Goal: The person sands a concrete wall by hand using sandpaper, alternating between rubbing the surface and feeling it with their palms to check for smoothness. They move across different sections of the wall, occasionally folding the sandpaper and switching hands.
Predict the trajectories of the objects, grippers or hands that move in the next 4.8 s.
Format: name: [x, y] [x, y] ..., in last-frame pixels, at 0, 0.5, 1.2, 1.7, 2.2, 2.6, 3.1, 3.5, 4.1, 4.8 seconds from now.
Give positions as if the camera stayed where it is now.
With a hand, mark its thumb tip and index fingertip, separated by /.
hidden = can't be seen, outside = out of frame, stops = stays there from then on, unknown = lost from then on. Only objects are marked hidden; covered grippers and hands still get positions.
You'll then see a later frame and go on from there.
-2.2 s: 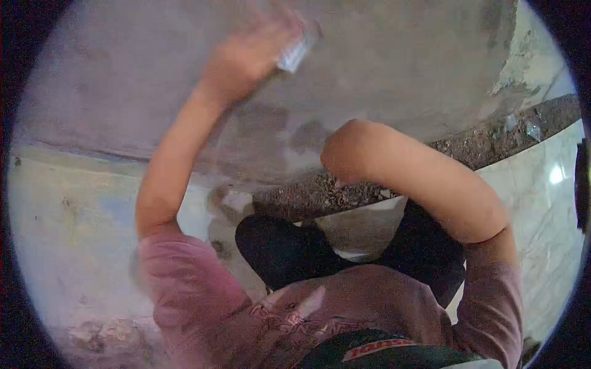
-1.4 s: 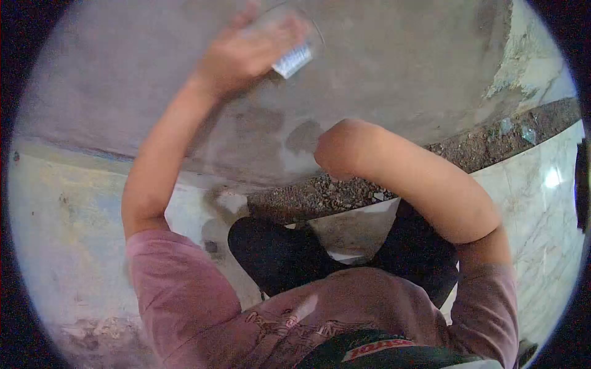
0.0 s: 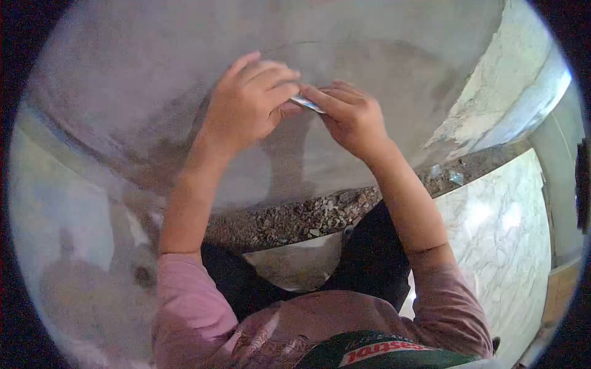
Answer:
folded white printed sandpaper: [307, 103] [453, 65] [446, 79] [448, 80] [445, 76] [424, 62] [365, 56] [333, 50] [324, 54] [357, 60]
left hand: [287, 107]/[298, 84] [279, 96]/[285, 54] [191, 82]/[204, 65] [222, 77]/[233, 67] [154, 66]/[162, 54] [144, 65]/[151, 55] [139, 66]/[146, 57] [145, 65]/[152, 54] [200, 54]/[208, 46] [183, 45]/[193, 35]
right hand: [323, 107]/[309, 85] [446, 75]/[446, 71] [432, 80]/[439, 62] [439, 79]/[442, 65] [429, 80]/[437, 66] [422, 81]/[415, 59] [375, 74]/[365, 57] [361, 68]/[355, 49] [345, 73]/[328, 60] [370, 78]/[360, 62]

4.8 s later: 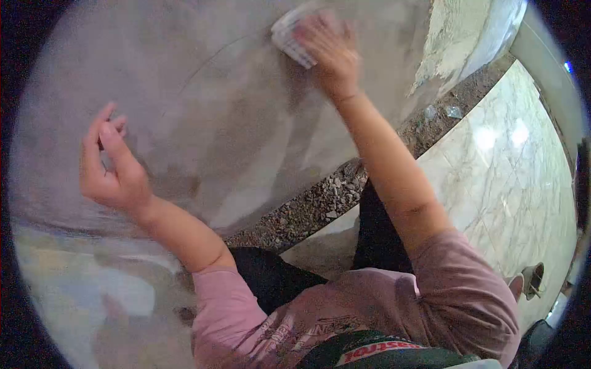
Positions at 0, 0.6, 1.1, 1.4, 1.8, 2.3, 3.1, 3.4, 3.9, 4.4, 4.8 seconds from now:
folded white printed sandpaper: [295, 35] [390, 27] [420, 47] [410, 21] [419, 22] [423, 18] outside [416, 41] outside [412, 29] [413, 31]
left hand: [103, 123]/[109, 106] [110, 130]/[115, 113] [110, 132]/[115, 116] [118, 118]/[123, 106] [129, 105]/[133, 97] [115, 118]/[118, 108] [112, 122]/[116, 108] [110, 124]/[114, 109] [115, 118]/[119, 106] [108, 122]/[112, 111] [100, 129]/[104, 117]
right hand: [319, 49]/[299, 36] [376, 41]/[375, 19] [414, 44]/[417, 28] [403, 24]/[408, 6] [414, 30]/[417, 11] [415, 29]/[420, 9] [406, 23]/outside [408, 47]/[417, 26] [402, 27]/[400, 2] [406, 41]/[408, 18] [405, 40]/[409, 19]

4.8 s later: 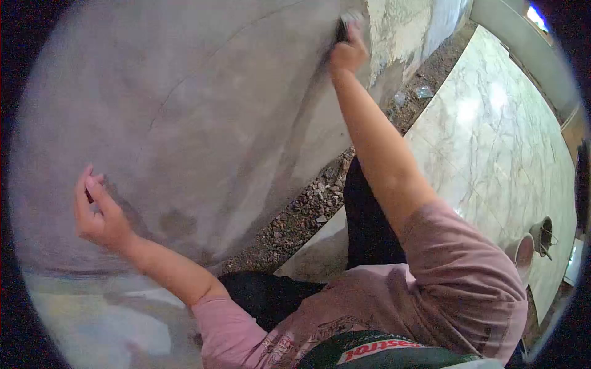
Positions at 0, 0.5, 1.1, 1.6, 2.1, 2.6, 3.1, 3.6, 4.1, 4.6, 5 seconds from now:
folded white printed sandpaper: [349, 24] [336, 10] [354, 48] [335, 17] [339, 31] [356, 48] [335, 13] [349, 44] [352, 44] [328, 7] outside
left hand: [88, 177]/[89, 167] [87, 177]/[88, 166] [86, 176]/[88, 164] [87, 175]/[89, 163] [89, 177]/[91, 165] [95, 169]/[97, 156] [96, 171]/[97, 158] [88, 179]/[89, 166] [82, 190]/[83, 175] [77, 198]/[78, 182] [81, 194]/[82, 179]
right hand: [344, 35]/[343, 13] [340, 35]/[338, 14] [346, 54]/[351, 36] [341, 41]/[341, 20] [343, 44]/[345, 20] [350, 56]/[353, 41] [339, 44]/[342, 20] [343, 55]/[346, 36] [343, 54]/[347, 36] [338, 27]/[336, 4] [342, 27]/[338, 3]

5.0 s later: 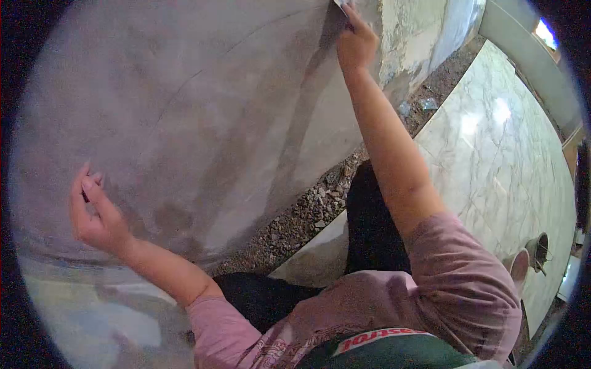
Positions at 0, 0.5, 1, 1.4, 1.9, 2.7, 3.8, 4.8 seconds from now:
folded white printed sandpaper: [344, 6] [361, 41] [354, 44] [349, 36] [339, 32] [350, 43] hidden [341, 75]
left hand: [83, 180]/[85, 164] [76, 189]/[78, 172] [72, 201]/[72, 183] [74, 200]/[75, 181] [77, 191]/[79, 175] [82, 183]/[84, 166] [241, 97]/[232, 73] [329, 73]/[344, 62]
right hand: [355, 34]/[353, 10] [355, 55]/[357, 33] [350, 61]/[351, 41] [349, 62]/[349, 41] [345, 58]/[346, 37] [346, 57]/[345, 39] [283, 78]/[266, 62] [355, 120]/[347, 93]

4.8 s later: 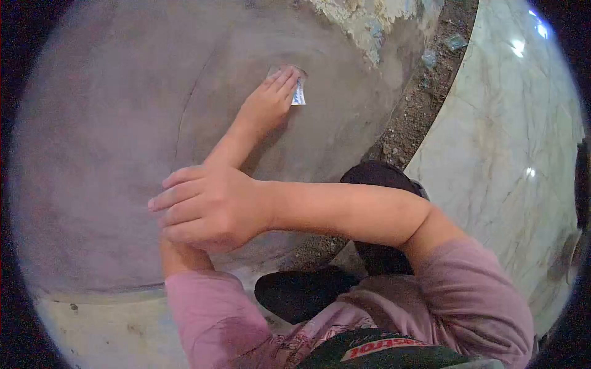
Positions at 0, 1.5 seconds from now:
folded white printed sandpaper: [292, 87] [319, 112]
left hand: [278, 93]/[287, 72] [313, 131]/[319, 113]
right hand: [188, 245]/[176, 233] [205, 178]/[198, 169]

